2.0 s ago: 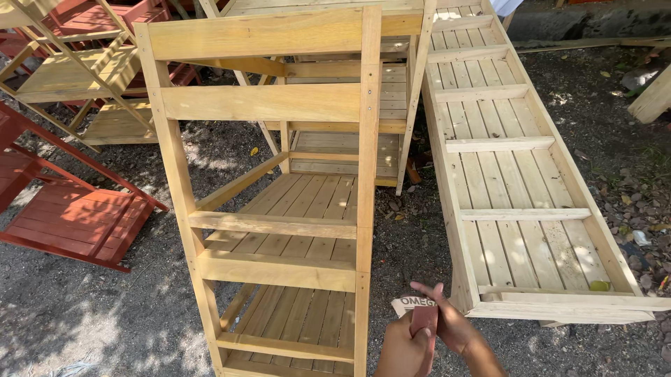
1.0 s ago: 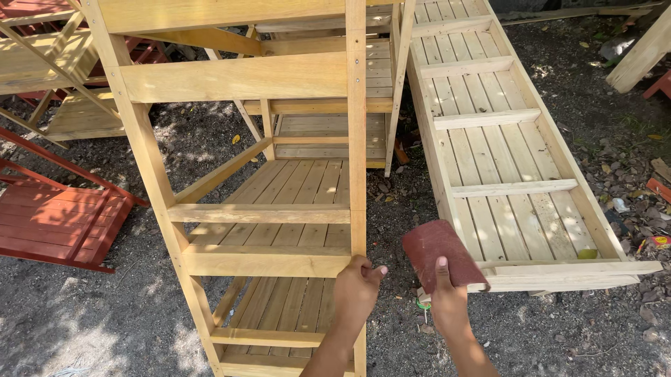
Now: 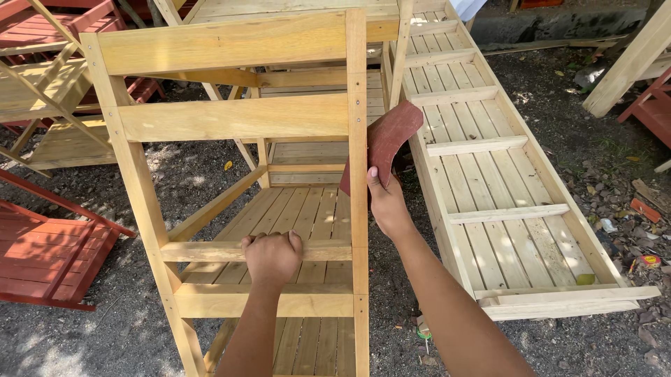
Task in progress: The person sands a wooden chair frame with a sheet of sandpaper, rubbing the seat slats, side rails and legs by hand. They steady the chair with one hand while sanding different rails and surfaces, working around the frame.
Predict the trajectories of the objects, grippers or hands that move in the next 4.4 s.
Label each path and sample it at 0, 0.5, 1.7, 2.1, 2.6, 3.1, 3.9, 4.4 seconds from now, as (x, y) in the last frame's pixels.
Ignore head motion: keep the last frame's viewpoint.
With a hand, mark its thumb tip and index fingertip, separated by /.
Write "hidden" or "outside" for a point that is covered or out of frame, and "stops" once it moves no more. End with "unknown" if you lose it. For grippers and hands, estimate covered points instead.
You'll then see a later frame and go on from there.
sheet of red sandpaper with printed back: (384, 145) (382, 140) (386, 230) (382, 226) (350, 192) (340, 202) (342, 183) (338, 200)
right hand: (375, 182)/(364, 180) (380, 165)/(366, 163) (373, 244)/(359, 246) (380, 240)/(366, 235) (374, 195)/(357, 194) (365, 180)/(351, 178) (372, 182)/(358, 175) (357, 197)/(345, 197)

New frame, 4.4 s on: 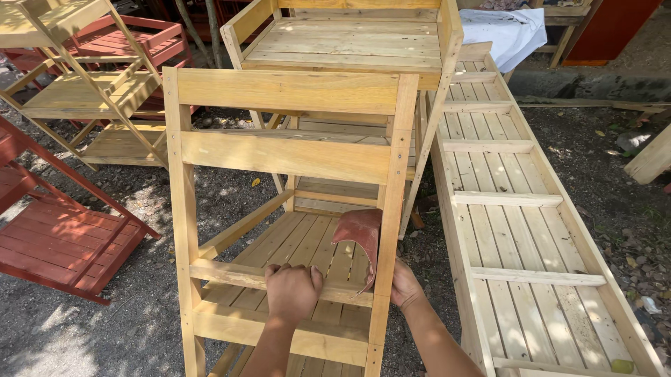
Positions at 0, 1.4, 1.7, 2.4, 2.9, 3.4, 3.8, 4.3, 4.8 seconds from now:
sheet of red sandpaper with printed back: (363, 239) (426, 295) (439, 196) (438, 210) (426, 216) (414, 345) (419, 223) (415, 249) (398, 271)
left hand: (314, 267)/(308, 284) (331, 271)/(319, 288) (333, 272)/(321, 287) (331, 273)/(320, 286) (331, 271)/(321, 284) (330, 273)/(321, 284) (332, 273)/(324, 282) (333, 273)/(325, 280) (333, 269)/(327, 276)
right hand: (382, 239)/(370, 237) (397, 311)/(408, 293) (405, 235)/(417, 215) (408, 242)/(409, 252) (400, 248)/(402, 252) (394, 335)/(405, 318) (408, 250)/(393, 215) (394, 269)/(386, 234) (384, 285)/(382, 253)

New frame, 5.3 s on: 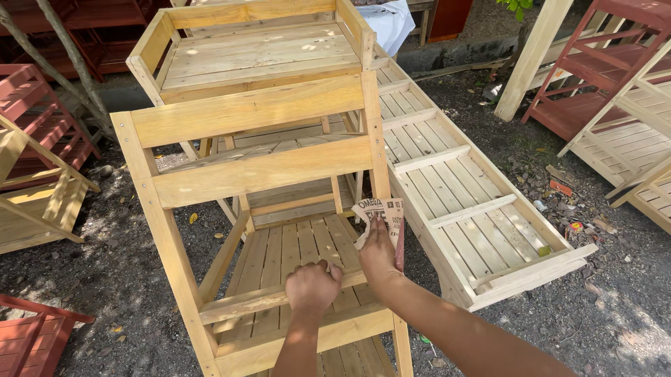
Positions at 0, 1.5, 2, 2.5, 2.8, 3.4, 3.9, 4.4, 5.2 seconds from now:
sheet of red sandpaper with printed back: (381, 225) (451, 242) (364, 326) (352, 249) (398, 320) (399, 339) (353, 279) (356, 285) (374, 342)
left hand: (332, 263)/(325, 273) (347, 266)/(326, 253) (392, 348)/(370, 323) (376, 263)/(362, 235) (414, 318)/(390, 300) (403, 318)/(415, 317) (379, 289)/(371, 264) (390, 294)/(376, 277) (396, 321)/(384, 307)
right hand: (387, 258)/(379, 232) (457, 274)/(453, 264) (411, 307)/(409, 304) (436, 315)/(432, 322) (419, 297)/(411, 304) (426, 296)/(418, 299) (431, 296)/(422, 302) (403, 308)/(391, 294) (408, 303)/(395, 285)

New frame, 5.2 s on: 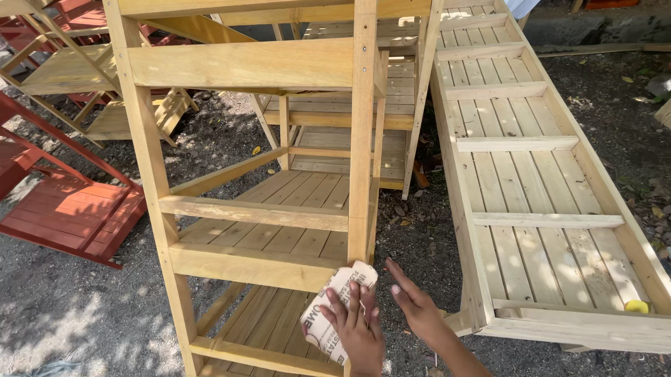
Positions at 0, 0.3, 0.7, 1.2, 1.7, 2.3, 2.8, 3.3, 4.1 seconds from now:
sheet of red sandpaper with printed back: (339, 311) (335, 325) (349, 280) (335, 300) (230, 275) (217, 272) (262, 281) (324, 288) (352, 249)
left hand: (373, 301)/(364, 280) (360, 315)/(349, 296) (381, 287)/(372, 269) (371, 292)/(354, 272) (244, 275)/(235, 271) (240, 263)/(229, 261) (272, 257)/(252, 253) (339, 268)/(328, 245) (386, 248)/(378, 216)
right hand: (395, 288)/(391, 265) (379, 269)/(366, 257) (385, 258)/(364, 264) (382, 261)/(363, 257) (380, 264)/(372, 257) (366, 260)/(375, 250) (373, 260)/(382, 251) (374, 258)/(381, 250) (419, 225)/(396, 238)

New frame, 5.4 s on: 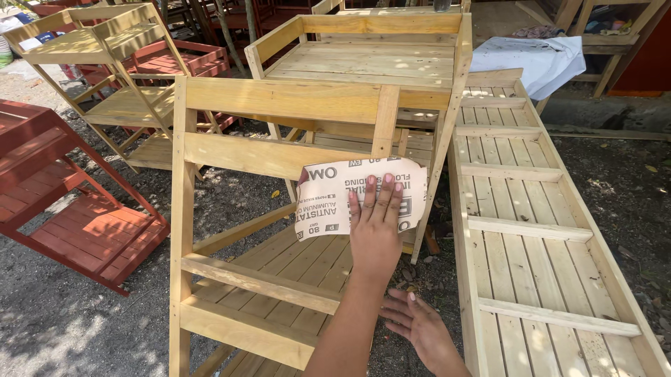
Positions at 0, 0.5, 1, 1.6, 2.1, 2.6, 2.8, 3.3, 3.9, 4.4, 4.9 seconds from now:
sheet of red sandpaper with printed back: (360, 197) (358, 150) (342, 285) (352, 189) (352, 187) (356, 181) (366, 90) (382, 82) (398, 125) (323, 332) (226, 271)
left hand: (386, 238)/(391, 205) (391, 171)/(400, 143) (377, 290)/(383, 264) (386, 198)/(393, 174) (383, 200)/(397, 176) (388, 197)/(396, 173) (397, 124)/(409, 107) (408, 126)/(421, 114) (414, 167)/(418, 155) (357, 364)/(370, 335) (270, 276)/(266, 264)
right hand: (415, 294)/(394, 294) (434, 277)/(408, 278) (446, 291)/(419, 292) (454, 283)/(423, 282) (425, 261)/(419, 247) (429, 271)/(425, 253) (426, 279)/(425, 260) (340, 281)/(376, 232) (368, 304)/(387, 265) (451, 309)/(453, 300) (376, 277)/(402, 259)

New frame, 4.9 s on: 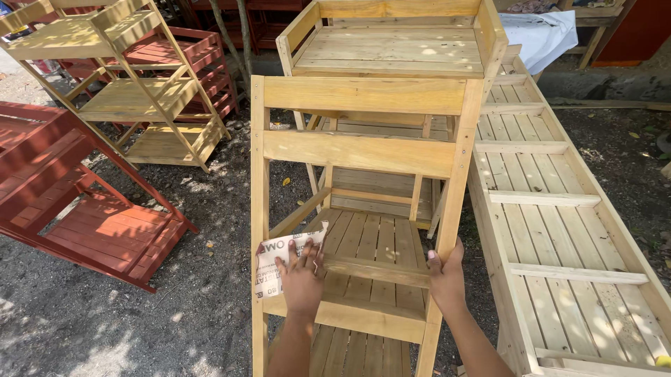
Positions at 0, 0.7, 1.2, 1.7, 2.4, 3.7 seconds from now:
sheet of red sandpaper with printed back: (288, 259) (274, 255) (351, 258) (333, 249) hidden (399, 259)
left hand: (330, 260)/(324, 248) (297, 258)/(291, 239) (339, 309)/(358, 258) (295, 268)/(324, 252) (327, 261)/(331, 260) (407, 283)/(411, 281)
right hand: (432, 252)/(452, 234) (435, 261)/(466, 244) (437, 266)/(470, 248) (439, 268)/(469, 251) (441, 269)/(462, 254) (448, 277)/(470, 270)

